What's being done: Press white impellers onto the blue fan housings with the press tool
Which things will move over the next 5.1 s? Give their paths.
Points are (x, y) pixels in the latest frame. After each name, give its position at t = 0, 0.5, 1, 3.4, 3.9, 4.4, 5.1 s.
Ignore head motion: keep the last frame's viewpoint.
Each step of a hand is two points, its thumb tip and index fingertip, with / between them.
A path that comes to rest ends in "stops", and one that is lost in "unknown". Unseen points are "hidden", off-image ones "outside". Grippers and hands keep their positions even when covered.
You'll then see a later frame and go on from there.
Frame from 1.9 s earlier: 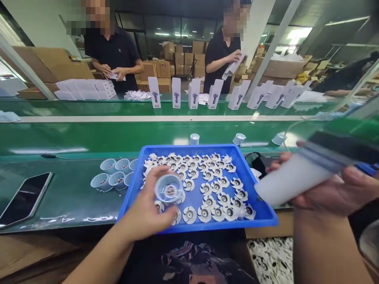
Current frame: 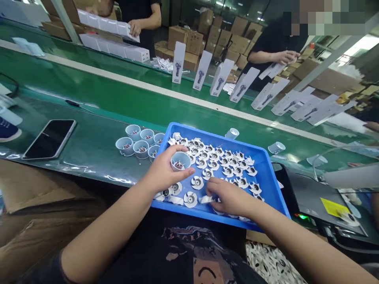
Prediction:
light blue fan housing: (181, 162) (184, 162) (203, 188) hidden hidden hidden hidden
white cylindrical press tool: (354, 177) (354, 177) (354, 177) hidden hidden outside (371, 190)
white impeller: (207, 199) (214, 187) (224, 186) hidden hidden hidden hidden
light blue fan housing: (124, 146) (124, 146) (124, 146) (120, 148) (100, 143) (206, 190) (261, 217)
left hand: (194, 169)/(186, 153) (194, 173)/(186, 154) (203, 200)/(210, 174) (122, 160)/(122, 146) (100, 142)/(90, 131) (216, 208)/(217, 172) (285, 242)/(277, 210)
right hand: (213, 201)/(208, 195) (213, 190)/(212, 185) (229, 185)/(218, 181) unknown

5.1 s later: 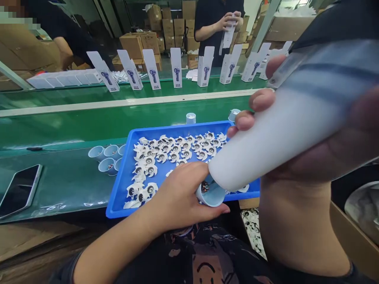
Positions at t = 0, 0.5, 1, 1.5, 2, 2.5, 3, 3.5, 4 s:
white cylindrical press tool: (284, 130) (280, 130) (284, 129) (280, 139) (274, 152) stops
light blue fan housing: (211, 192) (211, 190) (211, 189) (153, 175) (124, 173) (122, 176) (120, 175) (123, 178) (141, 190)
white impeller: hidden hidden hidden hidden hidden hidden (175, 178) (170, 173) (152, 176)
left hand: (227, 207)/(219, 180) (225, 205)/(219, 178) (225, 205)/(220, 176) (166, 181)/(161, 158) (136, 174)/(129, 159) (132, 179)/(126, 161) (131, 178)/(128, 162) (135, 183)/(123, 165) (151, 199)/(143, 174)

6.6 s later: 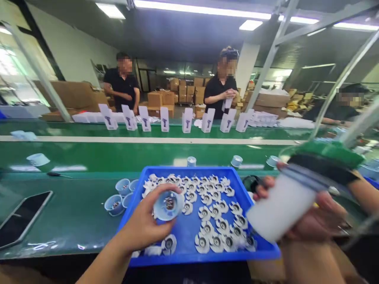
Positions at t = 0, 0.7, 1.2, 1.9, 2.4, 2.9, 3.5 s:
white cylindrical press tool: (287, 201) (271, 188) (287, 208) (272, 183) stops
light blue fan housing: (168, 204) (225, 250) (173, 222) (113, 217) (127, 219) (116, 232) (150, 239)
white impeller: hidden hidden hidden (170, 243) (175, 230) (169, 218) (155, 239)
left hand: (169, 215)/(173, 190) (240, 273)/(231, 238) (185, 236)/(181, 199) (134, 220)/(126, 201) (141, 225)/(137, 202) (130, 242)/(124, 212) (159, 244)/(161, 221)
right hand: (331, 190)/(283, 162) (289, 144)/(250, 162) (303, 190)/(287, 171) (175, 251)/(167, 239) (184, 232)/(176, 230) (169, 225)/(167, 220) (160, 241)/(152, 236)

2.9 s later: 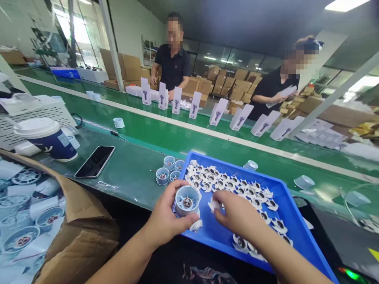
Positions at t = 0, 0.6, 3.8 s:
light blue fan housing: (187, 201) (216, 220) hidden
white impeller: (215, 205) (219, 221) hidden
left hand: (195, 214)/(186, 185) (219, 227)/(225, 207) outside
right hand: (215, 211)/(212, 206) (224, 225)/(217, 218) unknown

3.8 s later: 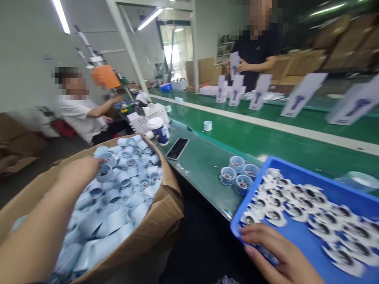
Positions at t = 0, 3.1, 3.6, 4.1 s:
bunch of light blue fan housings: hidden (128, 162) (123, 170) hidden
left hand: (109, 165)/(109, 162) (132, 171)/(130, 167) (129, 166)/(127, 165) unknown

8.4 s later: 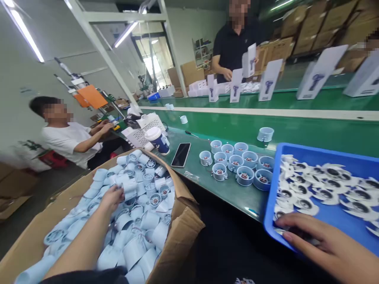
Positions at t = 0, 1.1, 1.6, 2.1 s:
bunch of light blue fan housings: hidden (133, 182) (116, 141) (203, 140)

